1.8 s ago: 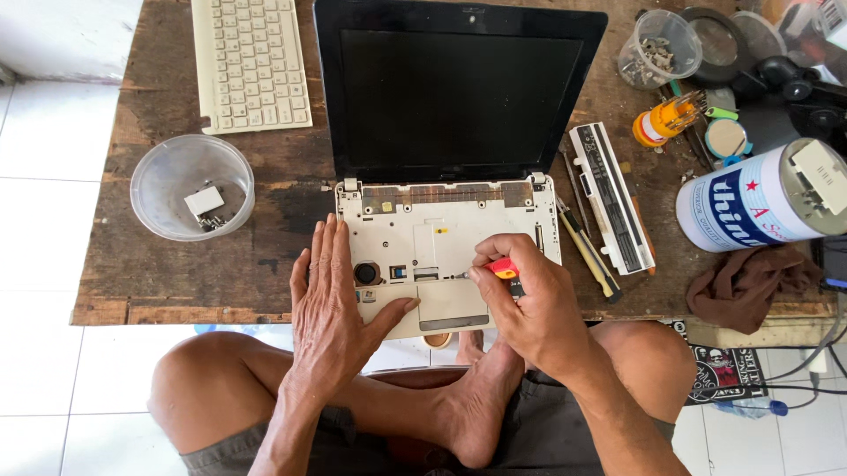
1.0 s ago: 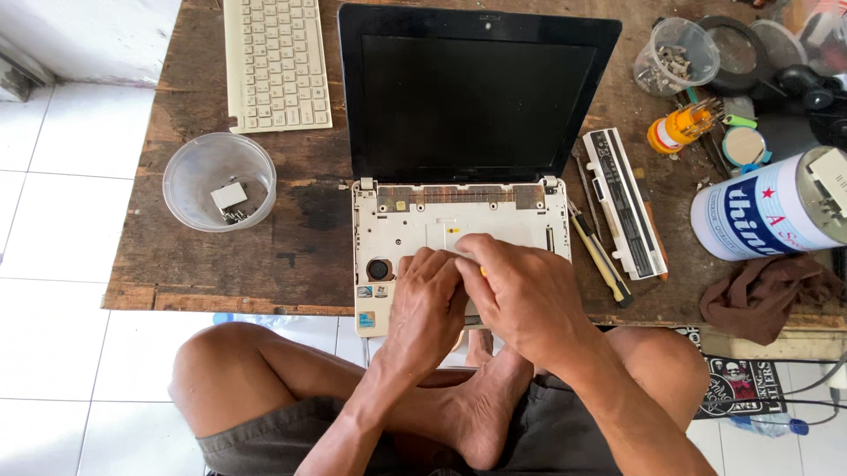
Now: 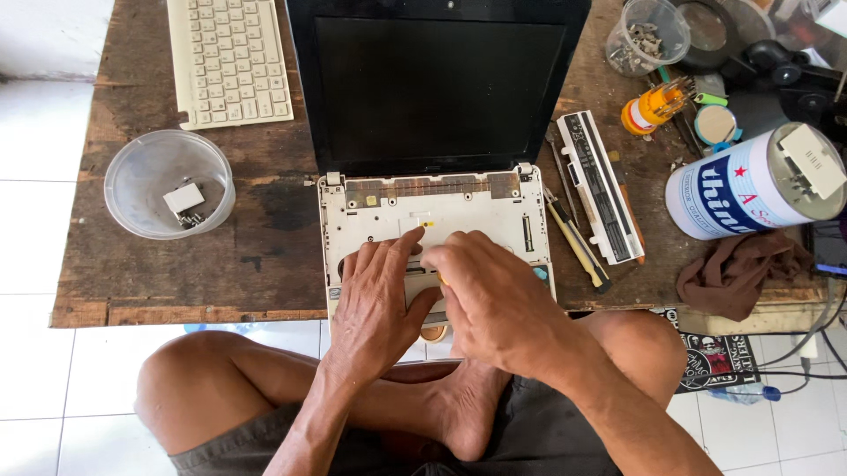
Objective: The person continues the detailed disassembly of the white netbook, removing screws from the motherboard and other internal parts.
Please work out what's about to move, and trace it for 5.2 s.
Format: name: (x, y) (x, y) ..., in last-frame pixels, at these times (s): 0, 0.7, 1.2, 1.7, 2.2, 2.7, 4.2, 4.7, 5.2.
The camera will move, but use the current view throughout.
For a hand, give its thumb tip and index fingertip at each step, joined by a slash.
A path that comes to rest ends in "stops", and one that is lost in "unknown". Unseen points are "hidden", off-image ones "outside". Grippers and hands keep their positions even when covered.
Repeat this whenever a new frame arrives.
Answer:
red and yellow screwdriver: (443, 279) (463, 263) (471, 264) (459, 264) (448, 264) (448, 264) (437, 252) (435, 244) (434, 236)
left hand: (434, 295)/(421, 235) (441, 294)/(419, 227) (443, 295)/(419, 226) (441, 297)/(418, 228) (435, 298)/(415, 226) (436, 298)/(417, 225) (390, 268)/(360, 213) (387, 268)/(389, 218) (372, 253)/(370, 217)
right hand: (440, 287)/(424, 271) (451, 268)/(436, 239) (465, 269)/(454, 244) (434, 261)/(431, 254) (413, 273)/(432, 258) (440, 274)/(421, 248) (414, 252)/(423, 238) (386, 251)/(387, 241) (410, 249)/(428, 233)

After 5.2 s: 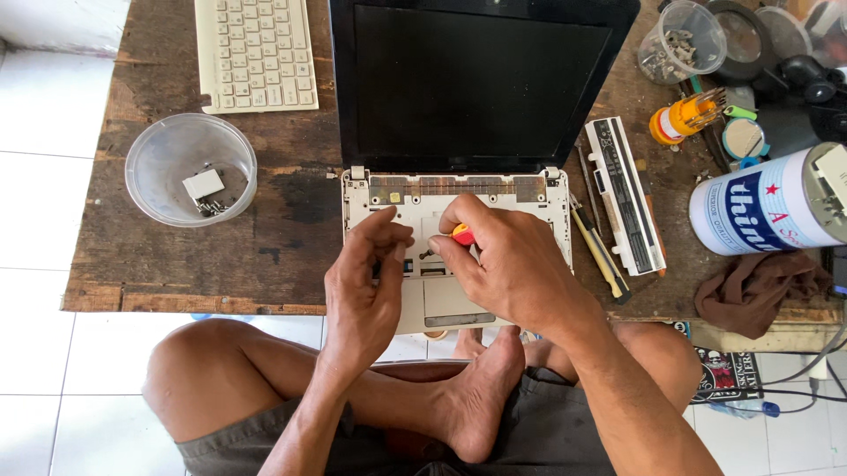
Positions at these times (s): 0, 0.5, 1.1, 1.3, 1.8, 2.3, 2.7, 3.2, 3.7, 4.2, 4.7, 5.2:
red and yellow screwdriver: (459, 235) (457, 239) (437, 256) (437, 256) (437, 256) (447, 252) (441, 254) (453, 250) (454, 248) (450, 251) (464, 254) (476, 250)
left hand: (395, 250)/(395, 213) (404, 257)/(414, 215) (390, 256)/(397, 207) (404, 266)/(414, 228) (427, 278)/(411, 252) (429, 274)/(413, 259) (428, 276)/(413, 259) (425, 276)/(406, 262) (428, 277)/(412, 259) (429, 278)/(414, 263) (430, 277)/(412, 262) (429, 271)/(419, 258)
right hand: (434, 248)/(454, 233) (430, 243)/(452, 237) (437, 268)/(428, 249) (414, 252)/(417, 251) (426, 262)/(427, 256) (447, 269)/(439, 244) (444, 271)/(431, 247) (422, 261)/(430, 230) (436, 255)/(427, 236) (438, 267)/(436, 235) (437, 249)/(439, 237) (459, 253)/(454, 229)

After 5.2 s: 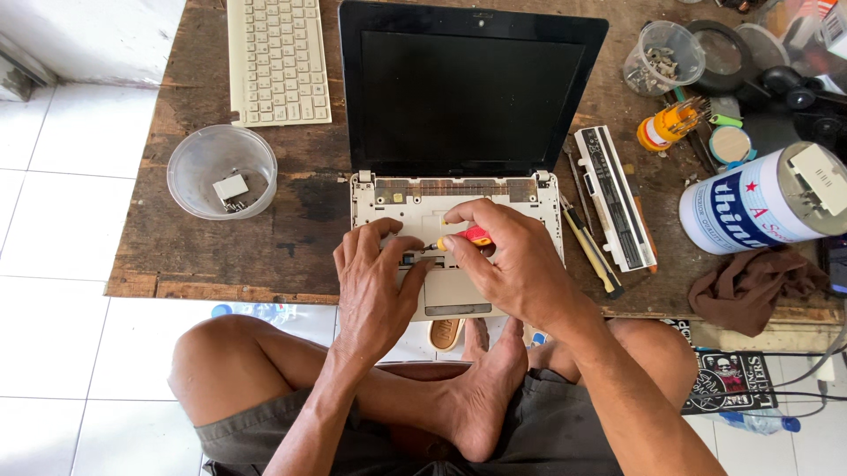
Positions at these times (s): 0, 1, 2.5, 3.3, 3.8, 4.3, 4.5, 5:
red and yellow screwdriver: (467, 238) (500, 270) (553, 223) (429, 227) (408, 226) (387, 226) (387, 225) (394, 221)
left hand: (428, 264)/(419, 251) (467, 267)/(455, 304) (396, 250)/(360, 197) (395, 249)/(366, 195) (387, 257)/(363, 198) (391, 253)/(358, 197) (387, 258)/(375, 213) (392, 244)/(382, 246)
right hand: (452, 241)/(447, 220) (474, 288)/(469, 271) (545, 234)/(540, 208) (421, 228)/(413, 206) (387, 230)/(379, 229) (378, 226)/(378, 227) (358, 244)/(364, 214) (352, 232)/(382, 237)

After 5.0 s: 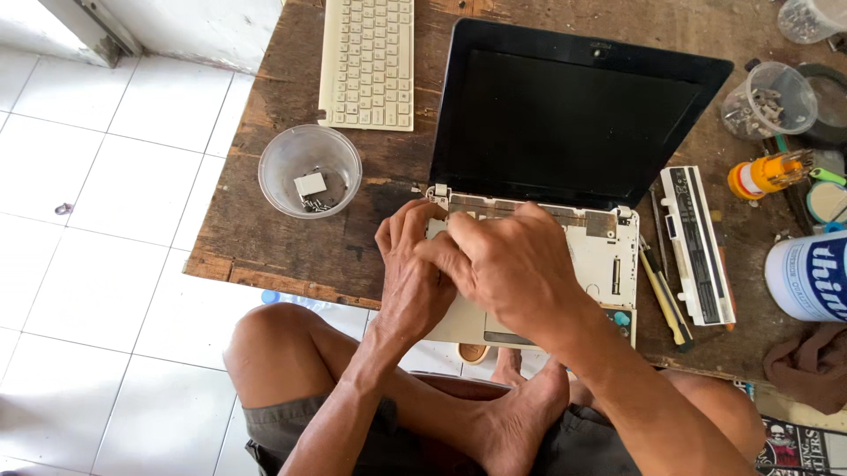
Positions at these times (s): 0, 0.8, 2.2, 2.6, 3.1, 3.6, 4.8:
red and yellow screwdriver: (477, 240) (489, 236) (495, 230) (517, 225) (513, 235) (513, 234) (523, 222)
left hand: (458, 257)/(448, 257) (470, 268)/(455, 241) (471, 262)/(457, 244) (465, 255)/(459, 250) (471, 262)/(460, 244) (472, 262)/(459, 243) (449, 237)/(449, 235)
right hand: (433, 245)/(460, 253) (456, 226)/(476, 239) (486, 239)/(478, 212) (507, 226)/(499, 197) (501, 235)/(495, 203) (502, 234)/(497, 201) (509, 225)/(514, 191)

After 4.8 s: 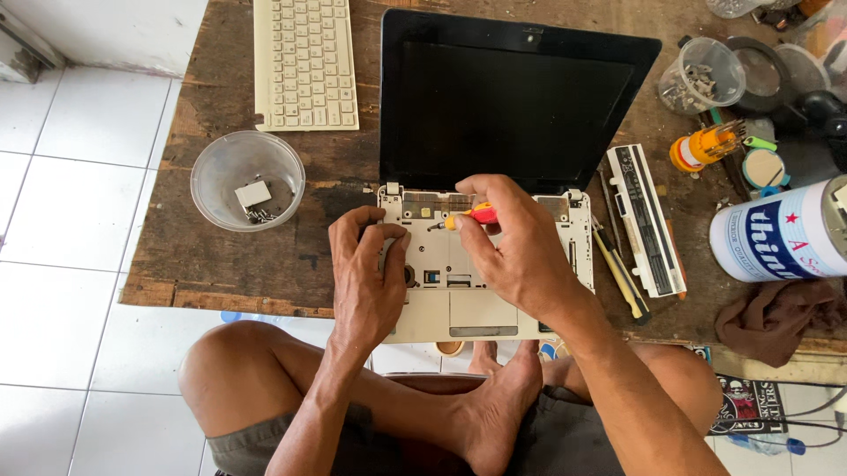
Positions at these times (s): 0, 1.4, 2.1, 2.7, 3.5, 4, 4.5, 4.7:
red and yellow screwdriver: (472, 217) (439, 210) (449, 207) (446, 215) (450, 210) (447, 208) (454, 208) (457, 207)
left hand: (403, 238)/(402, 237) (405, 218)/(403, 228) (403, 220)/(410, 219) (410, 226)/(414, 229) (409, 230)/(416, 221) (411, 236)/(415, 216) (415, 238)/(416, 216) (417, 241)/(416, 216)
right hand: (459, 222)/(460, 186) (436, 223)/(420, 205) (425, 204)/(436, 207) (433, 229)/(427, 200) (422, 218)/(432, 188) (435, 221)/(426, 193) (444, 214)/(432, 182) (448, 216)/(437, 179)

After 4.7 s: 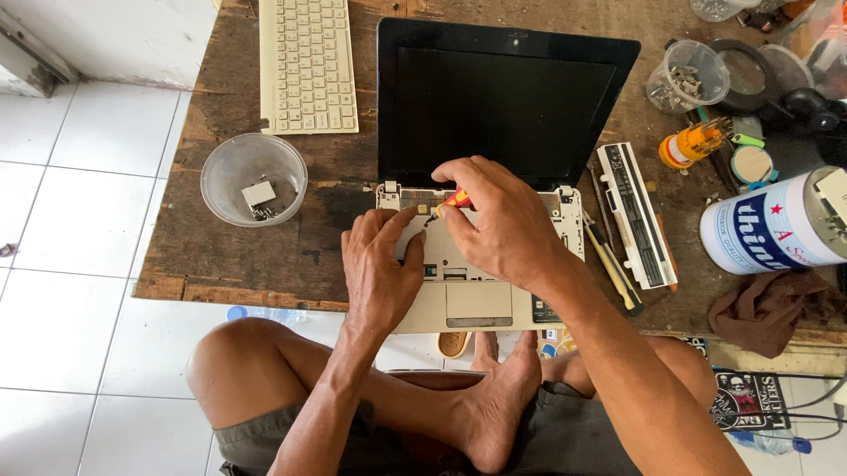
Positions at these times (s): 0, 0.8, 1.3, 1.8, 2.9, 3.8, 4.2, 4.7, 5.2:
red and yellow screwdriver: (454, 201) (438, 206) (435, 197) (435, 210) (454, 205) (543, 214) (557, 232) (529, 241) (527, 241)
left hand: (418, 236)/(416, 212) (414, 236)/(415, 212) (413, 236)/(416, 212) (414, 235)/(414, 212) (416, 236)/(416, 210) (411, 228)/(420, 221) (432, 230)/(441, 235) (485, 248)/(492, 236) (492, 264)/(498, 212)
right hand: (445, 209)/(434, 175) (429, 216)/(418, 188) (424, 209)/(427, 189) (437, 230)/(425, 196) (441, 209)/(437, 189) (539, 214)/(539, 200) (545, 255)/(533, 241) (503, 260)/(499, 240) (513, 260)/(498, 244)

